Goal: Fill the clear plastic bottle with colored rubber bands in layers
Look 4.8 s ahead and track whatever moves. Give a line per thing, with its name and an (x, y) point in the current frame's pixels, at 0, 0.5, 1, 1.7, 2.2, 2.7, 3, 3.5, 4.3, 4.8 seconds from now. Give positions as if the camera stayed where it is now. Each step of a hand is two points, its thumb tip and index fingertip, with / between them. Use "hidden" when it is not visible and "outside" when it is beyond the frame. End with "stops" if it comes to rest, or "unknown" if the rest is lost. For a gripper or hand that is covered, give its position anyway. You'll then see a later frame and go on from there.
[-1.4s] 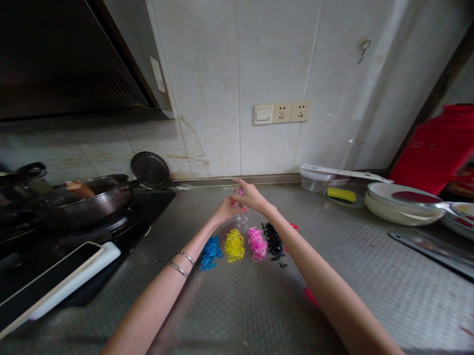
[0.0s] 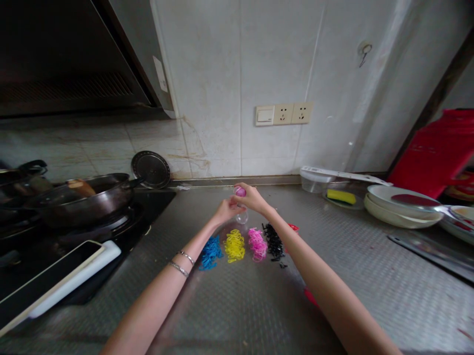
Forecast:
clear plastic bottle: (241, 210) (242, 211) (243, 211) (243, 210) (243, 210) (242, 210) (242, 210) (242, 208) (240, 206) (215, 206)
pink bottle cap: (241, 191) (243, 193) (243, 191) (243, 190) (243, 191) (243, 190) (243, 190) (244, 187) (254, 209) (253, 209)
left hand: (246, 210)/(241, 209) (247, 211)/(245, 208) (248, 212)/(245, 209) (246, 210)/(243, 211) (246, 210)/(237, 212) (246, 210)/(243, 210) (246, 210)/(241, 211) (247, 210)/(246, 207) (244, 207)/(243, 201) (221, 209)/(220, 202)
right hand: (234, 197)/(234, 188) (240, 200)/(235, 190) (241, 197)/(238, 188) (237, 194)/(236, 185) (238, 198)/(234, 185) (242, 195)/(241, 181) (239, 198)/(238, 182) (241, 194)/(242, 178) (254, 215)/(249, 203) (254, 217)/(249, 205)

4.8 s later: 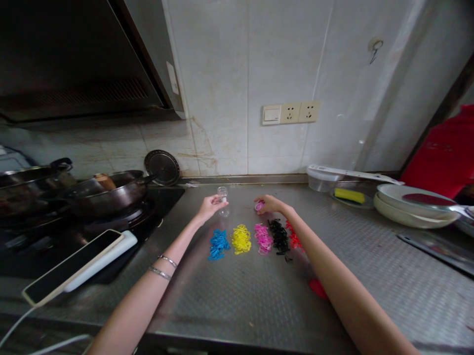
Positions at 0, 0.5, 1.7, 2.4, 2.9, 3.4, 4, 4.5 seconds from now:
bunch of blue rubber bands: hidden hidden hidden (217, 235) (220, 214) (225, 190) (223, 193) (223, 198)
right hand: (260, 213)/(255, 202) (238, 212)/(231, 212) (222, 243)/(217, 238) (221, 238)/(216, 238) (224, 216)/(220, 214) (231, 190)/(228, 188) (228, 193)/(223, 191) (228, 191)/(220, 193)

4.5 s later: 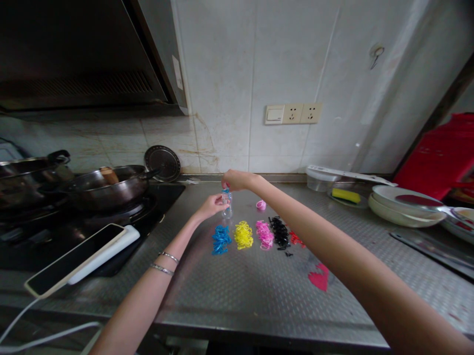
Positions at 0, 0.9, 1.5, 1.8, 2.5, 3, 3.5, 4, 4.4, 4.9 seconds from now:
bunch of blue rubber bands: (227, 194) (228, 214) (229, 215) (230, 215) (230, 216) (230, 216) (229, 216) (229, 216) hidden hidden
bunch of blue rubber bands: hidden hidden hidden hidden (219, 231) (214, 201) (225, 188) (228, 191) (229, 193) hidden
left hand: (229, 206)/(230, 200) (229, 206)/(230, 199) (215, 221)/(215, 214) (219, 238)/(221, 229) (218, 235)/(219, 234) (212, 203)/(211, 202) (220, 188)/(222, 189) (224, 191)/(227, 192) (226, 192)/(229, 194) (230, 188)/(232, 188)
right hand: (232, 188)/(224, 190) (226, 203)/(227, 198) (225, 202)/(228, 197) (227, 203)/(230, 199) stops

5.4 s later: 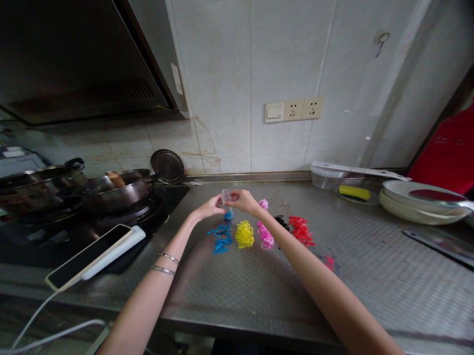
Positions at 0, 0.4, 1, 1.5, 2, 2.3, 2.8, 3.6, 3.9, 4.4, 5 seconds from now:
bunch of blue rubber bands: hidden hidden hidden (217, 246) (216, 245) (214, 231) (225, 185) (224, 191) (224, 196) hidden hidden
left hand: (227, 212)/(232, 196) (230, 214)/(232, 204) stops
right hand: (226, 204)/(227, 198) (227, 205)/(228, 195) (223, 249)/(216, 244) (221, 248)/(218, 248) (221, 245)/(215, 245) (220, 232)/(210, 231) (230, 187)/(224, 186) (229, 190)/(222, 192) (229, 190)/(220, 192) (240, 193)/(233, 195) (241, 211)/(238, 212)

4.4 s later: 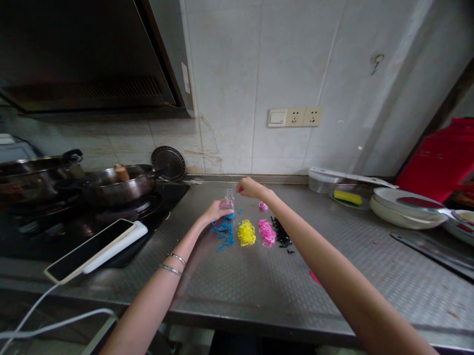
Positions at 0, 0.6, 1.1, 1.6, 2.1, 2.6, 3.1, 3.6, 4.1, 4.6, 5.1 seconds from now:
blue rubber band: (240, 211) (239, 210) (239, 190) (232, 183) hidden hidden hidden hidden hidden hidden hidden
blue rubber band: hidden hidden hidden hidden hidden (241, 218) (237, 186) (232, 185) hidden hidden hidden
left hand: (233, 212)/(233, 205) (233, 212)/(233, 205) (233, 212)/(233, 205) (233, 212)/(233, 205) (233, 212)/(233, 205) (233, 212)/(233, 205) (233, 212)/(233, 205) (233, 212)/(233, 205) (233, 215)/(234, 209) (222, 222)/(225, 224) (225, 230)/(227, 230)
right hand: (243, 193)/(236, 194) (243, 210)/(240, 212) (240, 192)/(237, 193) (235, 185)/(231, 184) (247, 220)/(241, 221) (246, 220)/(242, 221) (243, 189)/(240, 189) (238, 188)/(232, 186) (229, 203)/(231, 199) stops

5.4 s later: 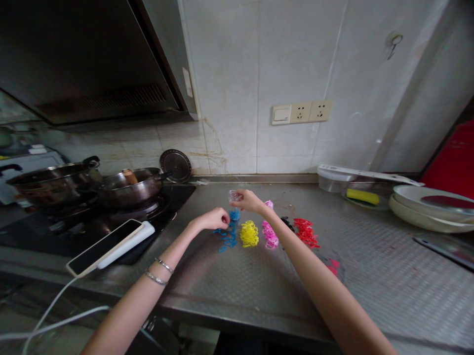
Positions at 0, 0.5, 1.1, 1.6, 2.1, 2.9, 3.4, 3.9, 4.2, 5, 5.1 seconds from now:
bunch of blue rubber bands: (227, 228) (224, 186) (234, 188) hidden hidden hidden hidden hidden hidden hidden hidden
blue rubber band: hidden hidden hidden (209, 207) (210, 208) (219, 192) (232, 191) hidden hidden hidden hidden
left hand: (226, 226)/(229, 227) (224, 190)/(224, 189) (234, 191)/(234, 189) (232, 192)/(232, 192) (209, 208)/(210, 206) (219, 192)/(220, 193) (230, 191)/(233, 192) (225, 208)/(231, 194) (238, 217)/(239, 208) stops
right hand: (231, 204)/(235, 201) (230, 204)/(233, 200) (230, 204)/(233, 200) (230, 205)/(232, 200) (230, 205)/(232, 200) (231, 204)/(233, 199) (231, 204)/(233, 199) (231, 204)/(233, 199) (232, 204)/(234, 200) (236, 229)/(230, 229) (235, 237)/(230, 234)

